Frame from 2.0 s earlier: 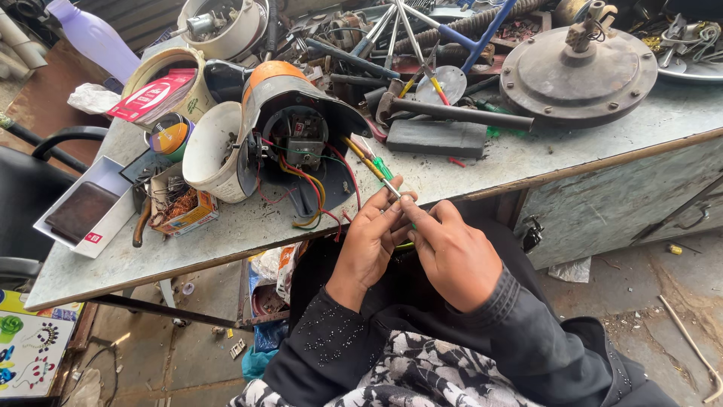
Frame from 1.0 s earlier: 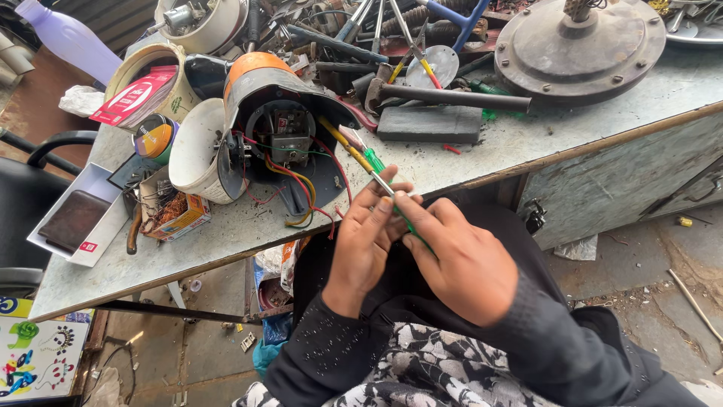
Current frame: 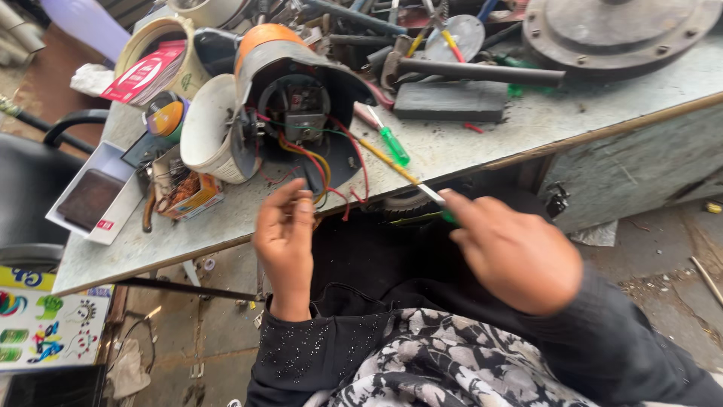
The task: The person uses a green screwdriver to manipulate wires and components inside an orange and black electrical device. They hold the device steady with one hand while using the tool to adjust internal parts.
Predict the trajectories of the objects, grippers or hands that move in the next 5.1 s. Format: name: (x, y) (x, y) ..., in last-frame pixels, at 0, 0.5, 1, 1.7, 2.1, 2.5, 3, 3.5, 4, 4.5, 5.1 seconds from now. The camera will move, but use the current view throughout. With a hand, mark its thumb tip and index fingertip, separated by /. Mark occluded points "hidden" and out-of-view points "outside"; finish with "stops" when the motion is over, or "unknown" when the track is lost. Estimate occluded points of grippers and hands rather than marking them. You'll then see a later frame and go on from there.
large green-handled screwdriver with yellow shaft: (430, 193) (396, 188) (375, 171) (340, 141) (361, 158) (358, 132) (340, 133) (338, 132) (339, 133) (331, 124) (317, 144)
left hand: (305, 202)/(297, 183) (245, 177)/(207, 151) (237, 52)/(251, 34) (260, 61)/(274, 37) (262, 58)/(273, 36) (253, 79)/(259, 39) (244, 71)/(258, 40) (243, 71)/(258, 38) (246, 72)/(259, 40) (246, 70)/(260, 39) (253, 75)/(265, 42)
right hand: (453, 237)/(444, 190) (437, 245)/(421, 193) (420, 203)/(392, 173) (378, 164)/(347, 143) (392, 249)/(384, 148) (394, 190)/(373, 149) (373, 185)/(355, 148) (369, 185)/(352, 145) (369, 186)/(354, 145) (360, 178)/(345, 137) (339, 198)/(325, 158)

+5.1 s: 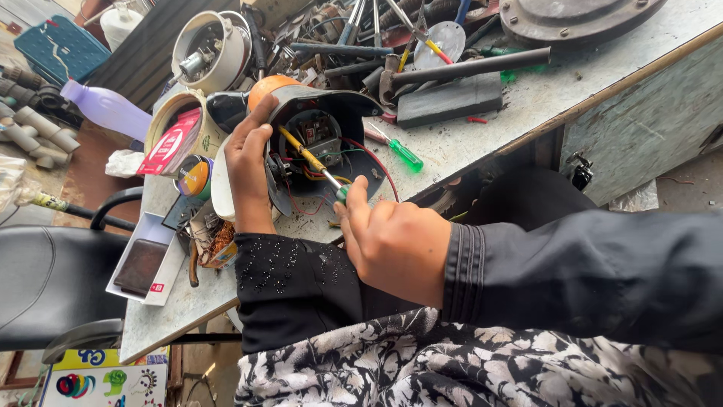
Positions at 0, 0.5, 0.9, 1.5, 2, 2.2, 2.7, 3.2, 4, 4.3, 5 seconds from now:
large green-handled screwdriver with yellow shaft: (333, 181) (323, 127) (336, 174) (337, 168) (348, 154) (345, 153) (352, 154) (365, 151) (360, 152) (358, 154) (341, 151)
left hand: (264, 131)/(268, 100) (291, 140)/(294, 114) (317, 158)/(320, 137) (306, 156)/(260, 122) (278, 161)/(240, 124) (275, 159)/(255, 124) stops
right hand: (363, 225)/(343, 191) (367, 160)/(345, 138) (373, 232)/(342, 188) (373, 246)/(367, 182) (387, 200)/(391, 158) (378, 197)/(379, 154) (393, 193)/(383, 152) (410, 189)/(400, 153) (399, 185)/(387, 155) (396, 186)/(387, 158) (375, 184)/(373, 152)

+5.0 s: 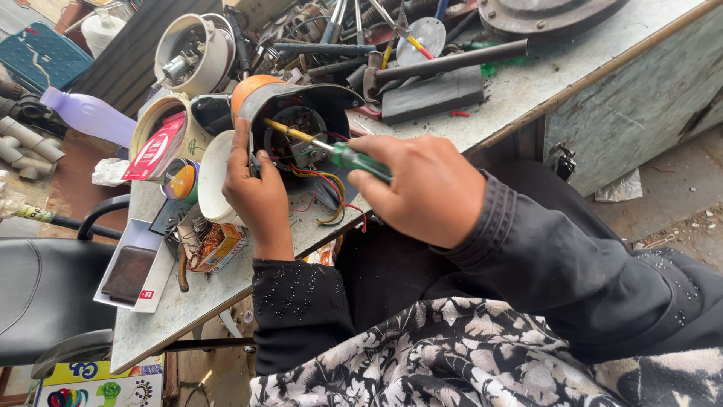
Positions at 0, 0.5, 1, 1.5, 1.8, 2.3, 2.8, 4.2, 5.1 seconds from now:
large green-handled screwdriver with yellow shaft: (323, 146) (310, 158) (308, 165) (296, 163) (306, 164) (309, 166) (309, 168) (314, 169) (310, 184)
left hand: (260, 154)/(241, 121) (257, 158)/(243, 126) (293, 156)/(290, 129) (289, 150)/(282, 133) (295, 152)/(286, 138) (301, 148)/(284, 143) (301, 148)/(285, 139) (294, 150)/(282, 140) (296, 151)/(281, 145)
right hand: (358, 178)/(356, 145) (360, 206)/(324, 163) (346, 222)/(319, 180) (327, 259)/(325, 174) (341, 224)/(328, 172) (344, 239)/(345, 171) (376, 231)/(333, 197) (349, 239)/(352, 174) (375, 240)/(336, 198)

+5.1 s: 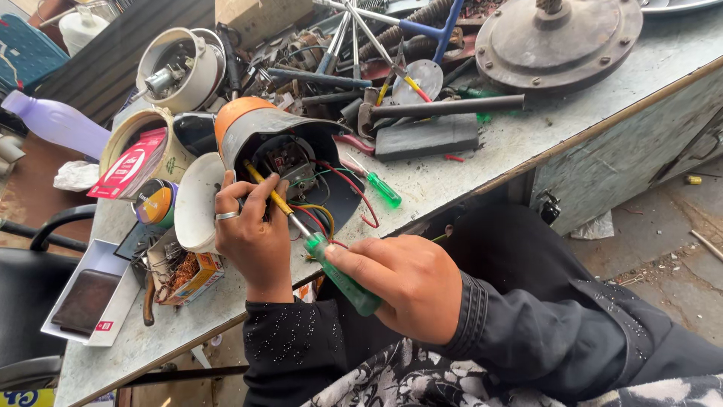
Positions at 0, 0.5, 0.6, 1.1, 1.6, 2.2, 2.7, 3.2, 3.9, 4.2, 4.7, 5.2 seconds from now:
large green-handled screwdriver with yellow shaft: (300, 226) (297, 217) (295, 217) (309, 218) (312, 218) (316, 218) (310, 220) (312, 229) (307, 233) stops
left hand: (288, 186)/(273, 180) (284, 187)/(270, 175) (282, 188)/(270, 175) (292, 186)/(272, 185) (288, 187)/(275, 179) (297, 189)/(281, 180) (297, 189)/(278, 180) (297, 190)/(278, 189) stops
right hand: (366, 292)/(329, 250) (341, 297)/(324, 261) (353, 302)/(320, 279) (340, 292)/(344, 241) (346, 288)/(339, 239) (354, 282)/(352, 243) (352, 293)/(334, 246) (353, 291)/(331, 259) (349, 304)/(317, 274) (348, 307)/(317, 276) (352, 301)/(320, 276) (349, 301)/(319, 274)

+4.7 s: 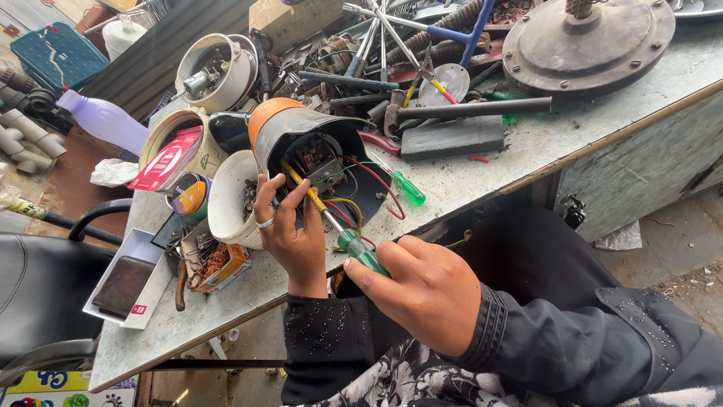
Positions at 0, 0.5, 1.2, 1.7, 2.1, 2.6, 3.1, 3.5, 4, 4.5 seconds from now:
large green-handled screwdriver with yellow shaft: (333, 223) (333, 222) (328, 219) (317, 204) (319, 215) (320, 208) (320, 205) (324, 215) (331, 202) (336, 206)
left hand: (315, 193)/(308, 185) (316, 193)/(307, 186) (316, 191)/(304, 185) (309, 190)/(292, 182) (320, 194)/(313, 198) (319, 201)/(311, 201) (318, 211)/(315, 200) (329, 201)/(325, 202) (324, 200)/(325, 196) (333, 195)/(326, 204)
right hand: (378, 291)/(349, 265) (375, 291)/(348, 263) (383, 293)/(355, 255) (380, 287)/(346, 267) (370, 317)/(349, 272) (383, 312)/(361, 280) (383, 290)/(360, 284) (390, 299)/(363, 289) (389, 279)/(369, 262) (371, 271)/(359, 237)

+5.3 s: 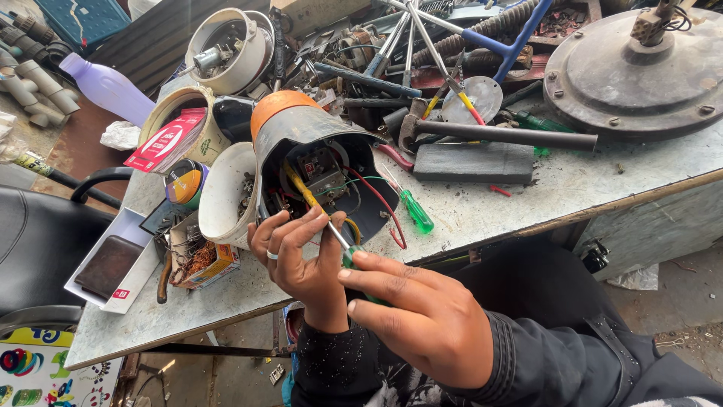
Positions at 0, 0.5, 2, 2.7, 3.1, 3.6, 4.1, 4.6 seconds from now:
large green-handled screwdriver with yellow shaft: (338, 235) (339, 237) (332, 234) (320, 239) (319, 233) (318, 235) (323, 242) (323, 248)
left hand: (344, 215)/(326, 225) (342, 217)/(327, 228) (335, 216)/(320, 220) (325, 209)/(305, 220) (317, 212)/(310, 211) (318, 214)/(309, 211) (329, 214)/(307, 223) (329, 219)/(307, 230)
right hand: (376, 322)/(357, 303) (378, 327)/(355, 305) (358, 358)/(391, 298) (360, 363)/(357, 344) (366, 349)/(354, 350) (378, 340)/(349, 353) (368, 340)/(347, 326) (372, 361)/(349, 343)

